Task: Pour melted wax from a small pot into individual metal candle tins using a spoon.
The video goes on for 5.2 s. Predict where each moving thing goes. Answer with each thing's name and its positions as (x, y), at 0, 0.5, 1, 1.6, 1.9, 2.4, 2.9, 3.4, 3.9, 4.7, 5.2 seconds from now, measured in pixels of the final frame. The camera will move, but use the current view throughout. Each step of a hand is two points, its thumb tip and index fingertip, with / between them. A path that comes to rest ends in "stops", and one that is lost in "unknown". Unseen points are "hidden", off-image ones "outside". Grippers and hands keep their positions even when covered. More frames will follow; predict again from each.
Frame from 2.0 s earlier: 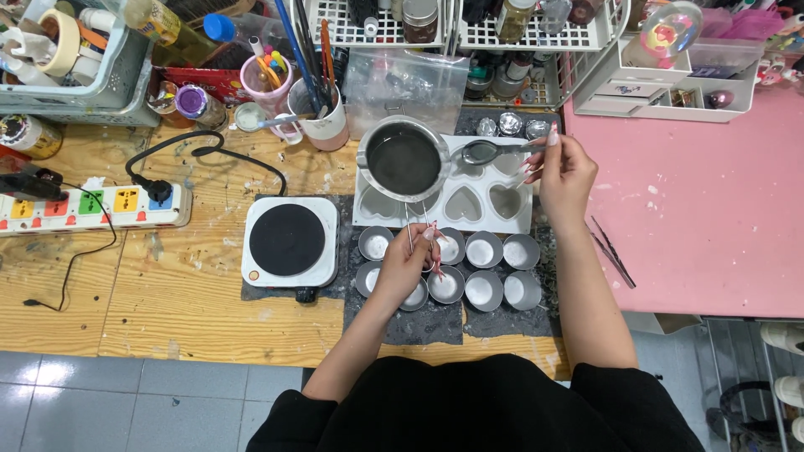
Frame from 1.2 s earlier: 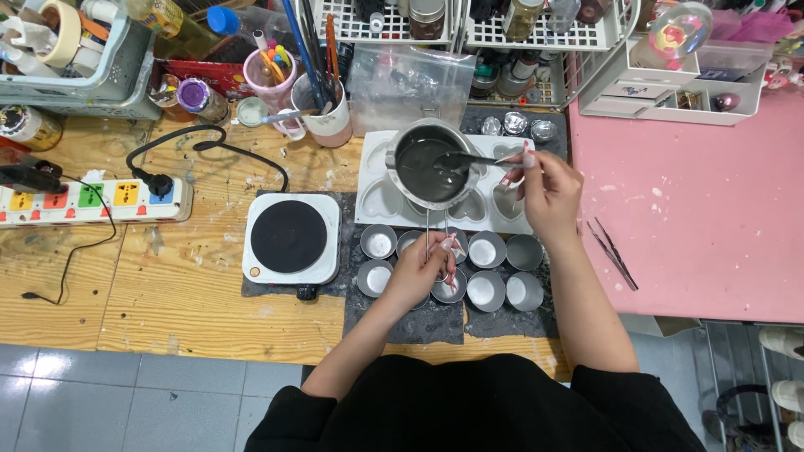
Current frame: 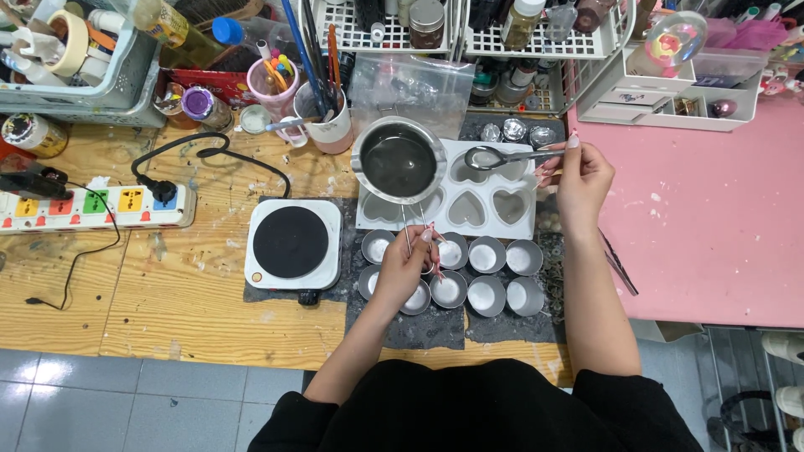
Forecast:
small steel melting pot: (398, 161) (390, 159) (389, 162) (386, 169) (385, 170) (355, 167) (353, 166) (357, 167) (366, 170) (352, 169) (352, 167)
metal spoon: (515, 156) (510, 149) (483, 154) (426, 186) (432, 183) (457, 177) (461, 186) (458, 160) (405, 178) (453, 172) (455, 184)
left hand: (428, 233)/(436, 240) (422, 231)/(432, 235) (418, 238)/(429, 243) (416, 246)/(425, 251) (415, 248)/(425, 251) (396, 240)/(408, 244) (394, 239)/(407, 243) (395, 240)/(408, 244) (403, 244)/(413, 248) (394, 240)/(406, 245) (392, 239)/(404, 243)
right hand: (574, 139)/(551, 149) (559, 144)/(544, 146) (553, 153)/(531, 157) (467, 162)/(452, 174) (487, 155)/(469, 169) (521, 152)/(500, 166) (498, 178)/(487, 181) (519, 155)/(502, 160) (438, 172)/(432, 175) (511, 147)/(492, 161) (490, 178)/(482, 180)

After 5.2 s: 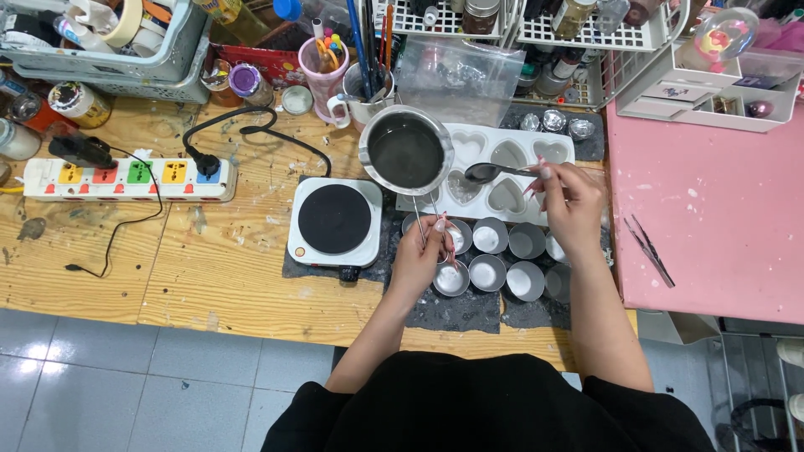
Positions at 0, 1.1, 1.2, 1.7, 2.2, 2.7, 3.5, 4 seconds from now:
small steel melting pot: (406, 149) (424, 153) (423, 153) (411, 153) (410, 153) (423, 154) (426, 156) (413, 156)
metal spoon: (510, 171) (463, 165) (465, 165) (511, 129) (511, 132) (495, 135) (486, 152) (518, 133)
right hand: (548, 167)/(537, 168) (509, 133)/(494, 147) (513, 131)/(497, 146) (571, 99)/(550, 115) (548, 121)/(537, 123) (555, 125)/(541, 128) (538, 121)/(520, 138) (574, 109)/(555, 121)

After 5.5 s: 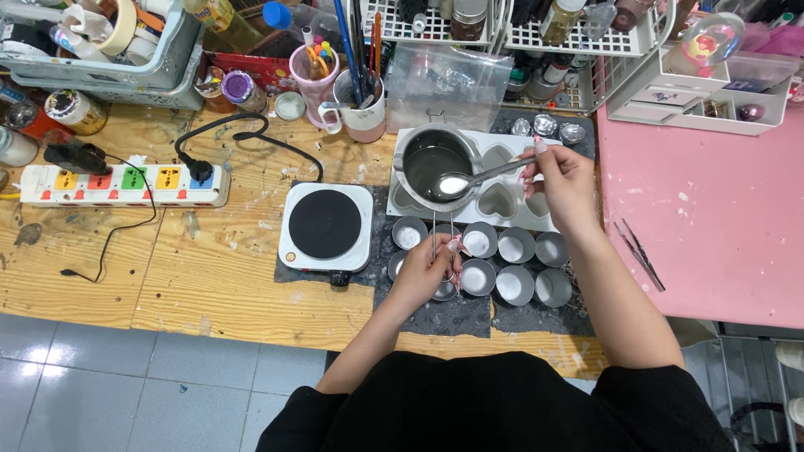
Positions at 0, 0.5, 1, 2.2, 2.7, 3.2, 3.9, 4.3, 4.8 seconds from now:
small steel melting pot: (437, 166) (425, 164) (399, 172) (410, 178) (423, 170) (403, 176) (364, 191) (354, 193) (335, 194)
metal spoon: (487, 175) (544, 180) (546, 187) (464, 180) (554, 151) (534, 138) (407, 190) (405, 182) (443, 153)
left hand: (455, 244)/(461, 248) (444, 238)/(453, 244) (421, 247)/(433, 255) (432, 257)/(442, 262) (442, 247)/(451, 251) (425, 253)/(435, 258) (398, 269)/(410, 270) (393, 268)/(405, 273) (376, 268)/(390, 272)
right hand: (541, 144)/(522, 157) (603, 160)/(581, 171) (588, 184)/(577, 186) (515, 147)/(498, 161) (609, 137)/(586, 146) (580, 141)/(566, 142) (438, 155)/(428, 168) (447, 138)/(434, 155) (494, 113)/(479, 132)

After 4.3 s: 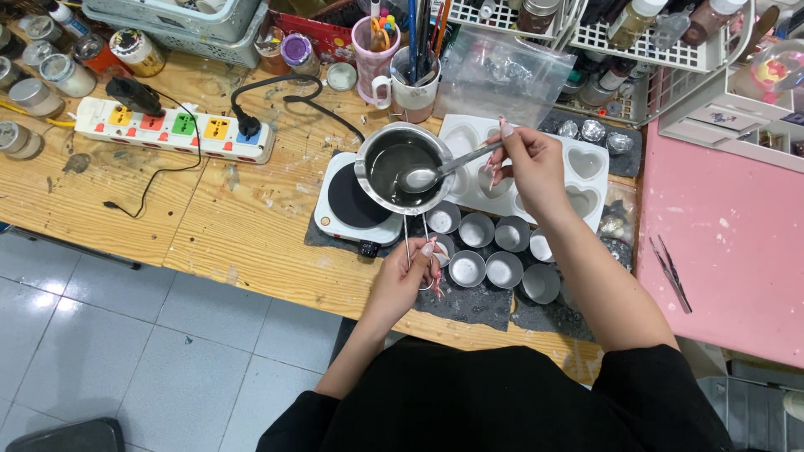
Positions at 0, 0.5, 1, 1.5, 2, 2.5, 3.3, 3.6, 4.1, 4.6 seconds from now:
small steel melting pot: (403, 168) (384, 166) (380, 163) (398, 164) (421, 165) (411, 164) (388, 160) (395, 159) (433, 157) (443, 152)
metal spoon: (455, 164) (497, 141) (501, 154) (507, 129) (468, 168) (480, 157) (499, 153) (503, 147) (495, 138) (484, 157)
left hand: (430, 247)/(440, 254) (414, 245)/(426, 251) (410, 241)/(421, 245) (426, 244)/(436, 250) (443, 248)/(452, 253) (436, 245)/(446, 250) (418, 239)/(428, 245) (423, 239)/(433, 247) (453, 239)/(461, 243) (461, 234)/(470, 240)
right hand: (506, 126)/(489, 142) (559, 107)/(538, 125) (543, 138)/(528, 145) (573, 121)/(551, 128) (504, 146)/(489, 155) (538, 121)/(518, 137) (542, 135)/(526, 144) (544, 137)/(531, 142) (548, 129)/(533, 135) (533, 122)/(516, 141)

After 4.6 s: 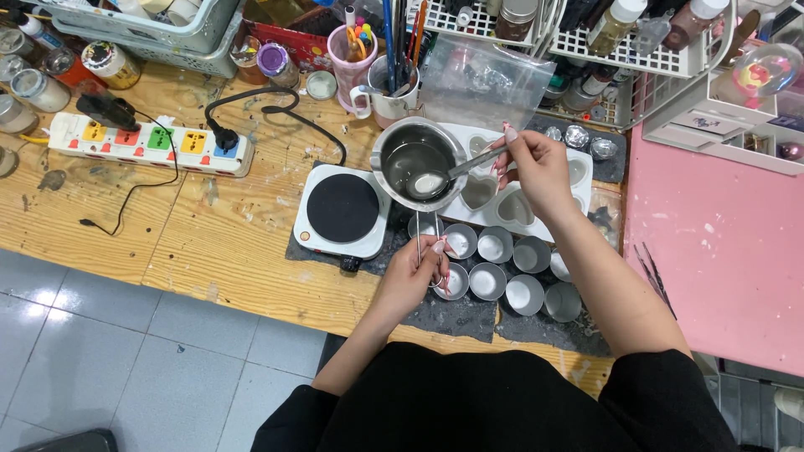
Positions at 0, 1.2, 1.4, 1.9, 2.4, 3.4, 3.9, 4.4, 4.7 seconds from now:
small steel melting pot: (420, 163) (377, 163) (378, 164) (402, 165) (413, 163) (381, 162) (401, 163) (428, 172) (415, 173)
metal spoon: (462, 167) (481, 129) (477, 129) (459, 144) (455, 166) (483, 127) (509, 120) (473, 179) (470, 173)
left hand: (440, 246)/(450, 252) (409, 241)/(419, 247) (409, 242)/(419, 248) (427, 244)/(437, 248) (436, 243)/(445, 248) (413, 242)/(423, 246) (426, 246)/(436, 250) (445, 257)/(454, 262) (436, 258)/(445, 263)
right hand: (510, 131)/(494, 149) (515, 113)/(502, 120) (503, 126)/(496, 123) (503, 132)/(493, 134) (499, 129)/(484, 146) (517, 115)/(505, 119) (575, 117)/(553, 122) (514, 158)/(499, 167) (527, 140)/(507, 155)

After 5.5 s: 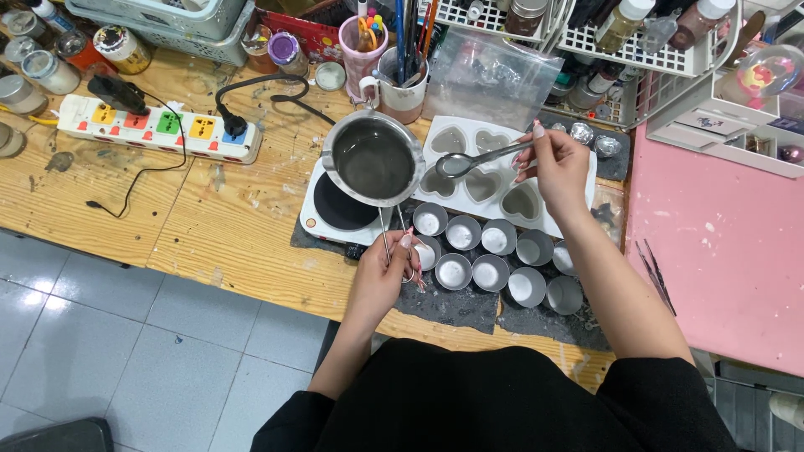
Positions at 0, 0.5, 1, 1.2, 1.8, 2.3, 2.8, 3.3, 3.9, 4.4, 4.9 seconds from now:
small steel melting pot: (373, 158) (378, 158) (384, 158) (390, 157) (447, 153) (453, 150) (433, 150) (434, 152) (437, 156) (461, 161) (455, 158)
metal spoon: (486, 156) (487, 156) (493, 124) (493, 124) (497, 148) (504, 152) (540, 131) (543, 139) (536, 170) (511, 168) (521, 170)
left hand: (408, 238)/(418, 243) (411, 237)/(420, 245) (415, 238)/(425, 245) (419, 238)/(430, 245) (462, 237)/(471, 242) (468, 232)/(474, 238) (454, 225)/(460, 232) (455, 226)/(462, 234) (457, 231)/(464, 238) (475, 240)/(480, 246) (468, 238)/(473, 239)
right hand: (539, 127)/(520, 142) (535, 130)/(518, 143) (526, 124)/(515, 126) (527, 130)/(517, 125) (538, 141)/(525, 144) (560, 123)/(541, 137) (600, 110)/(578, 121) (601, 121)/(579, 131) (581, 172)/(568, 168) (557, 163)/(544, 163) (583, 149)/(561, 160)

